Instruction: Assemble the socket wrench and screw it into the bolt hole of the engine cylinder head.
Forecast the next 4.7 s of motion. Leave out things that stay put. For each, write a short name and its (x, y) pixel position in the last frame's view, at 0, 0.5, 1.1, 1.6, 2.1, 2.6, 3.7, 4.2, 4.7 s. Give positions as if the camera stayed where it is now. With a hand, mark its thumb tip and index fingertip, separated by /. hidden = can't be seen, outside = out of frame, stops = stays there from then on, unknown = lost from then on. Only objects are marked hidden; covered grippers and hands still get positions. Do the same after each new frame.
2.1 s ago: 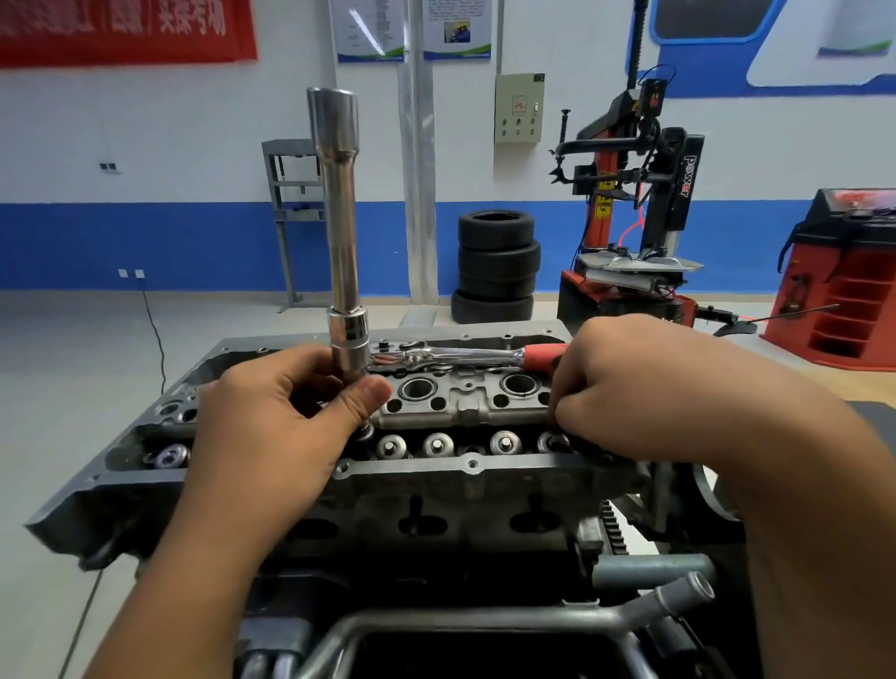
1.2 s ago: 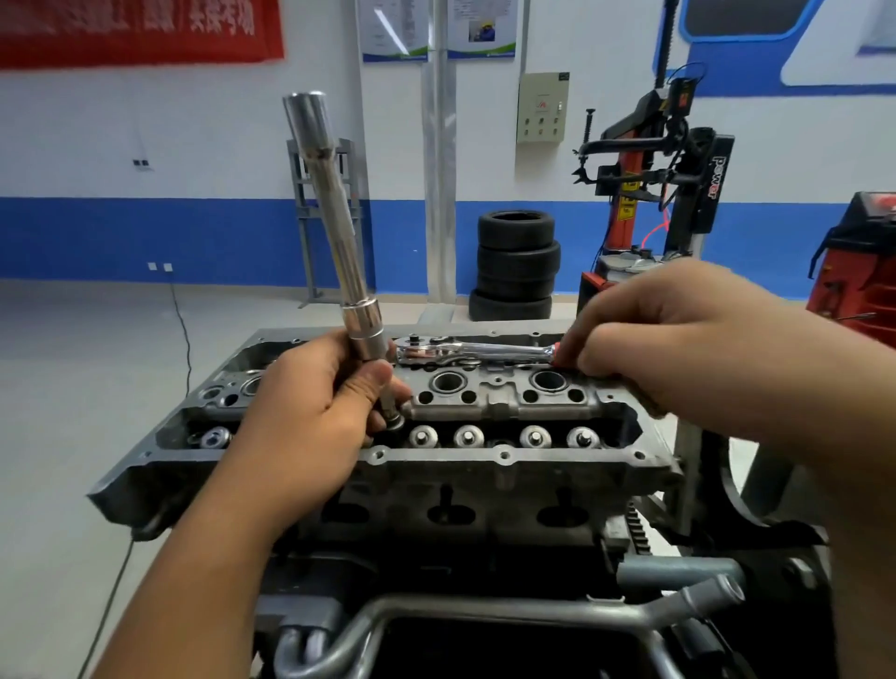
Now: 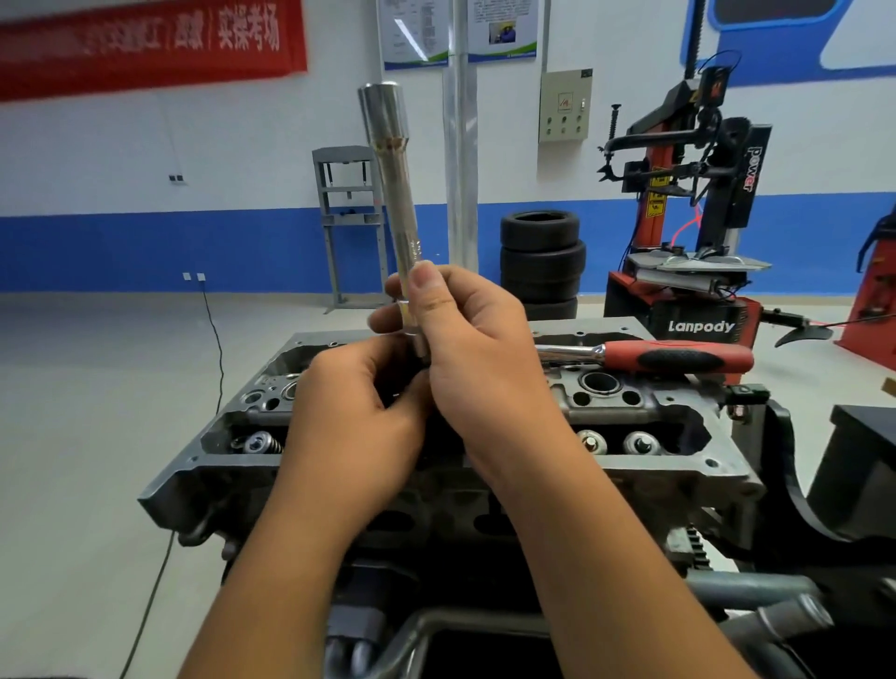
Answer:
chrome socket extension bar with bit: (406, 245) (417, 244) (416, 253) (416, 246) (418, 246) (415, 247) (408, 249) (414, 247) (437, 243)
left hand: (431, 372)/(451, 362) (456, 373)/(445, 360) (435, 363)/(454, 361) (453, 368)/(441, 359) (445, 370)/(453, 350) (442, 381)/(457, 357) (435, 363)/(449, 349) (444, 368)/(443, 352) (448, 377)/(447, 349)
right hand: (410, 270)/(388, 298) (397, 285)/(406, 299) (424, 271)/(402, 307) (400, 279)/(405, 293) (399, 289)/(404, 300) (413, 278)/(393, 299) (412, 280)/(398, 302) (405, 278)/(394, 295) (388, 278)/(400, 303)

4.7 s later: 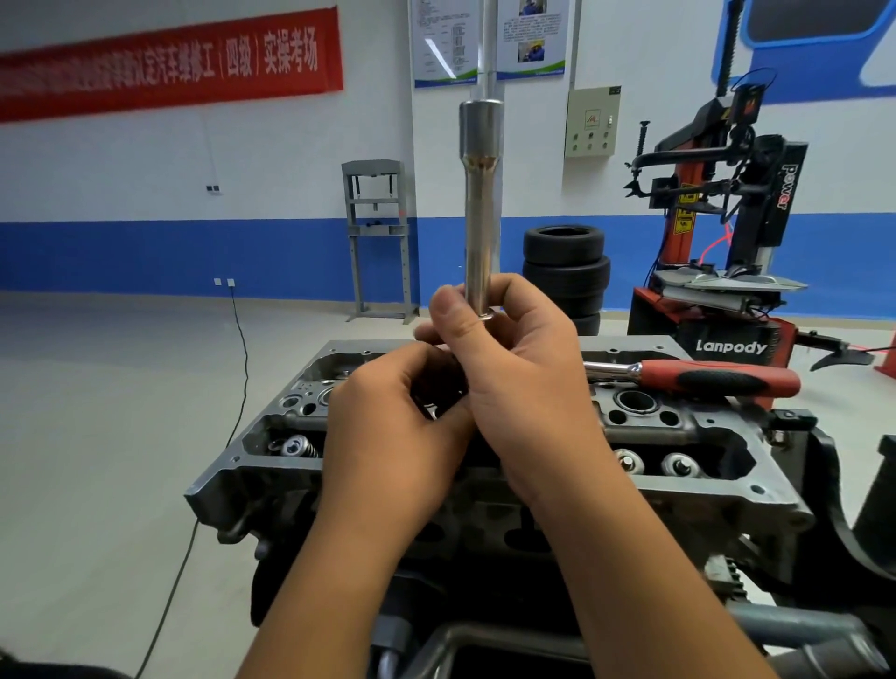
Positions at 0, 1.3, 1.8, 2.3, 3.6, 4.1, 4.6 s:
chrome socket extension bar with bit: (480, 259) (483, 161) (703, 190) outside hidden hidden hidden
long dark cylinder head bolt: hidden (461, 390) (480, 324) (785, 482) hidden hidden hidden
left hand: (485, 390)/(484, 362) (453, 414)/(442, 441) (472, 356)/(489, 336) (850, 505)/(840, 529) unknown
right hand: (433, 291)/(442, 315) (440, 177)/(447, 268) unknown

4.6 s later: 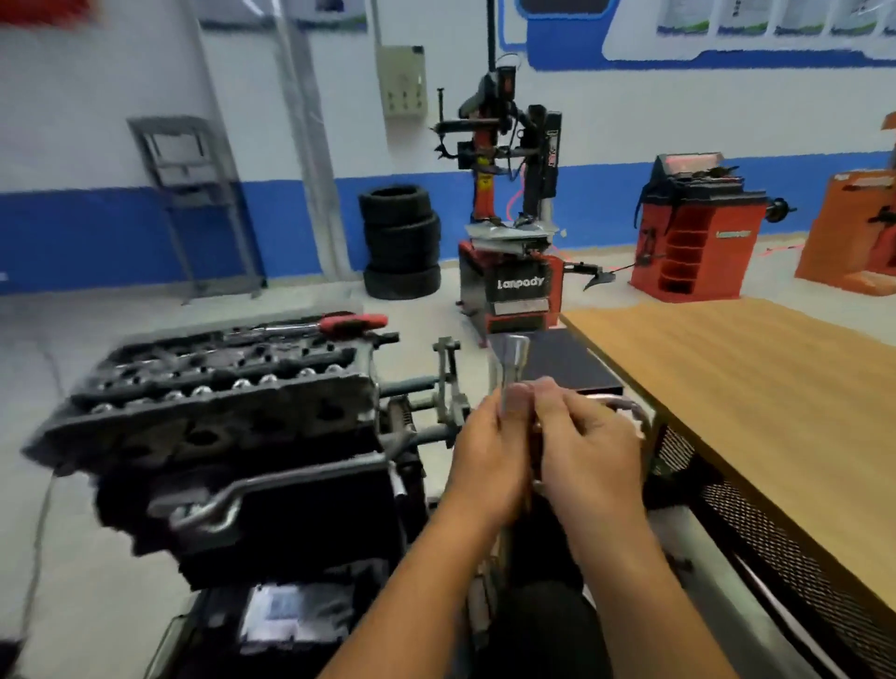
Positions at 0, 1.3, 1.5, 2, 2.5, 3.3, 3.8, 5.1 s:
chrome socket extension bar with bit: (515, 399) (4, 327) (17, 323) (10, 315) (82, 326) (51, 343) (96, 324) (80, 331)
red-handled ratchet wrench: (308, 328) hidden hidden (16, 252) outside outside (3, 210) (47, 229)
left hand: (531, 377)/(554, 411) outside/(48, 322) outside/(56, 323) (24, 289)/(60, 321) (94, 336)/(109, 330) (93, 345)/(74, 351) (129, 339)/(102, 346) (102, 277)/(95, 293)

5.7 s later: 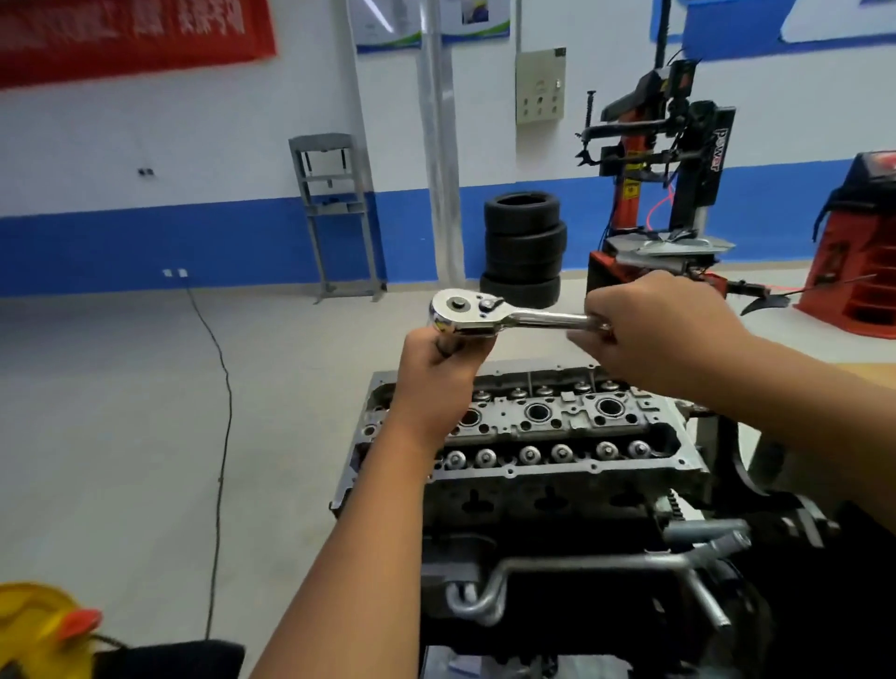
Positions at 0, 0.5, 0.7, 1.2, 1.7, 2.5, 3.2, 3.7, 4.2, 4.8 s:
chrome socket extension bar with bit: (447, 357) (407, 380) (410, 370) (413, 368) (412, 366) (412, 370) (399, 381) (410, 354) (402, 374) (403, 378)
red-handled ratchet wrench: (581, 322) (498, 333) (500, 321) (531, 319) (532, 293) (540, 296) (570, 371) (576, 386) stops
left hand: (494, 327)/(481, 373) (427, 316)/(420, 355) (431, 312)/(424, 346) (445, 307)/(444, 331) (445, 302)/(448, 318) (427, 349)/(431, 373) (391, 387)/(411, 373) (423, 356)/(418, 353) (417, 384)/(421, 363) (402, 388)/(427, 376)
right hand: (572, 328)/(613, 335) (523, 356)/(533, 352) (530, 333)/(523, 323) (525, 338)/(556, 327) (544, 306)/(567, 294) (427, 312)/(418, 304) (477, 378)/(485, 369) (391, 309)/(396, 316) (385, 307)/(376, 353) (379, 337)/(396, 349)

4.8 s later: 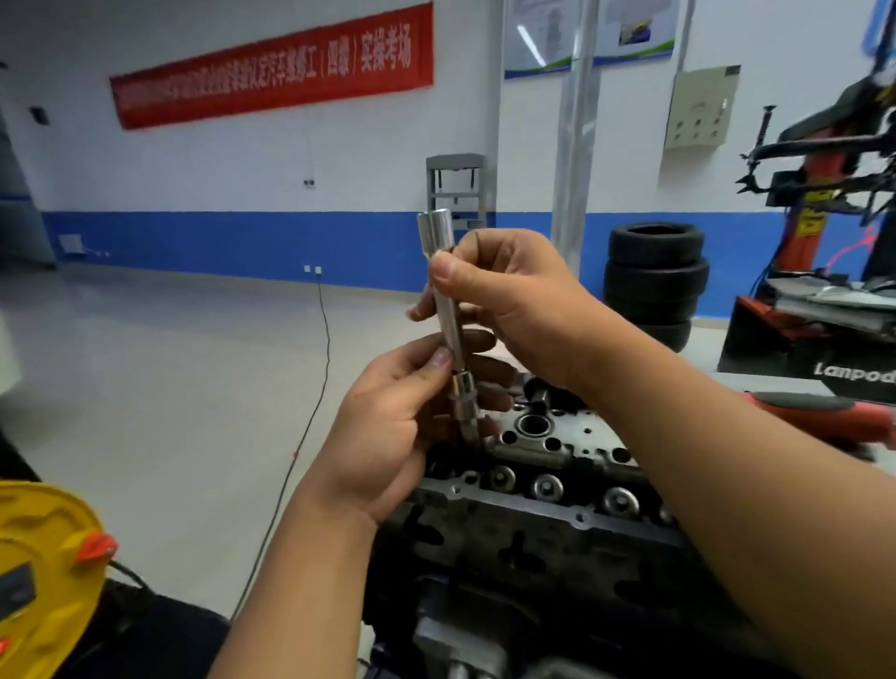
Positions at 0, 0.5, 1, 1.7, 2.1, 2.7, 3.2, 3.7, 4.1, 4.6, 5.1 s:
chrome socket extension bar with bit: (454, 333) (449, 320) (455, 324) (485, 329) (469, 343) (458, 344) (450, 345) (443, 332) (460, 327) (472, 329) (480, 332)
left hand: (450, 348)/(490, 342) (474, 368)/(474, 326) (468, 344)/(490, 343) (498, 363)/(507, 375) (485, 400)/(490, 372) (458, 415)/(487, 436) (477, 394)/(478, 387) (463, 397)/(474, 385) (477, 383)/(482, 354) (486, 395)/(488, 372) (472, 397)/(479, 375)
right hand: (428, 265)/(450, 289) (438, 273)/(427, 310) (437, 288)/(444, 328) (488, 198)/(454, 260) (396, 197)/(470, 262) (404, 163)/(434, 259) (377, 208)/(428, 265) (392, 181)/(408, 266) (449, 257)/(436, 291) (457, 225)/(421, 271) (501, 159)/(445, 218)

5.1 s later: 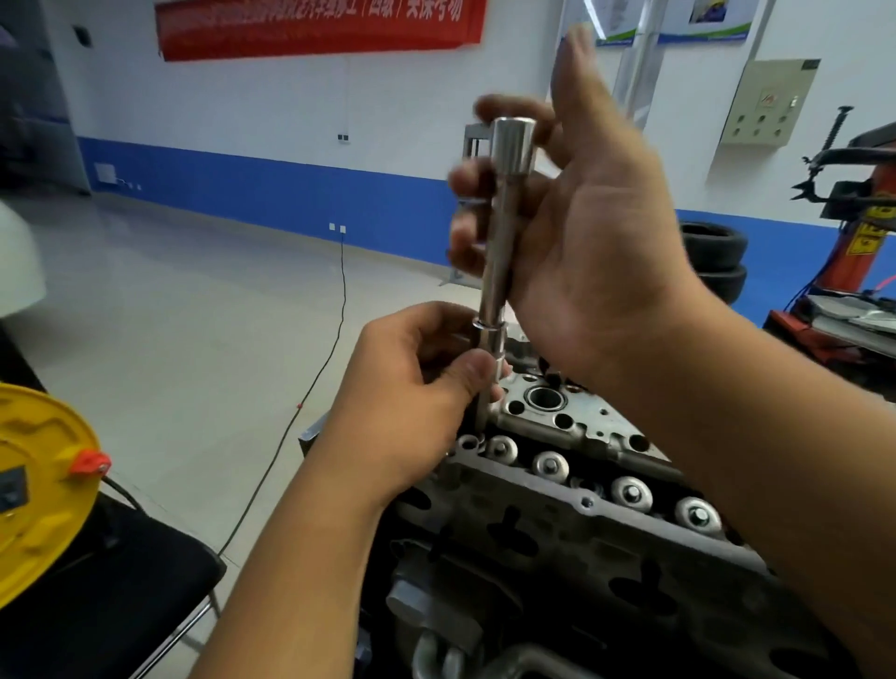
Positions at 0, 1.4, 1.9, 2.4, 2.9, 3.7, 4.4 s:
chrome socket extension bar with bit: (496, 280) (468, 142) (466, 273) (482, 274) (480, 273) (487, 147) (476, 303)
left hand: (476, 357)/(488, 332) (469, 374)/(511, 404) (479, 349)/(487, 334) (475, 344)/(495, 327) (493, 336)/(504, 335) (463, 365)/(475, 412) (486, 346)/(492, 335)
right hand: (553, 57)/(474, 134) (360, 140)/(406, 186) (447, 133)/(433, 188) (478, 124)/(444, 184) (479, 113)/(433, 181) (407, 92)/(437, 210) (488, 110)/(466, 191)

